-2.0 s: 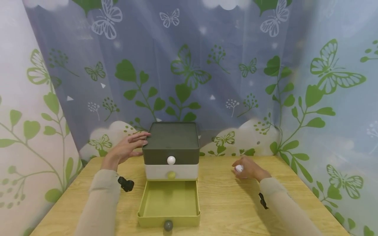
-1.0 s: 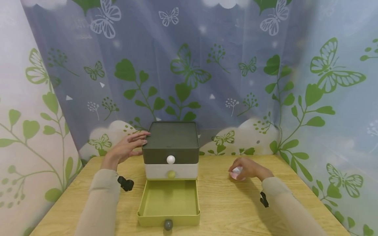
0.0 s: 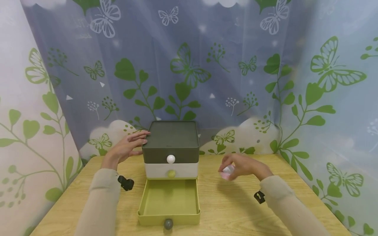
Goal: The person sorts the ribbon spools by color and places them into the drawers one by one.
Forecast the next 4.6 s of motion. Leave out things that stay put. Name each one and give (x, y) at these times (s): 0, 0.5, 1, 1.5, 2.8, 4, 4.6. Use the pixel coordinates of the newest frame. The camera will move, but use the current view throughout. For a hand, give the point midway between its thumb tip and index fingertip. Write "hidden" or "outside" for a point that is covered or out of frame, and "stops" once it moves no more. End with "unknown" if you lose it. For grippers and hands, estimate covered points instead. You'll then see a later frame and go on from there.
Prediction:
pink ribbon spool: (227, 172) (219, 175) (209, 179) (199, 184) (180, 191) (174, 199) (174, 201)
right hand: (222, 173) (214, 177) (206, 182) (196, 187) (177, 193) (172, 201) (173, 203)

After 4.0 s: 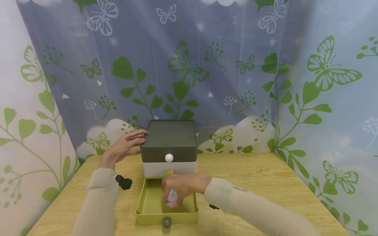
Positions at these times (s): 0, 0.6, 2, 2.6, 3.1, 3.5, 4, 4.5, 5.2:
right hand: (171, 200) (172, 202) (172, 200) (168, 197) (170, 204) (173, 215) (172, 219) (172, 222) (169, 216)

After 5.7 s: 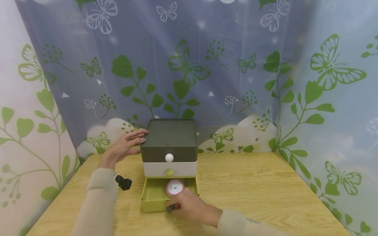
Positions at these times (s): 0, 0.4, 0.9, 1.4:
yellow-green drawer with dark knob: (169, 195) (169, 193) (168, 190) (168, 186)
right hand: (171, 205) (171, 200) (170, 194) (170, 186)

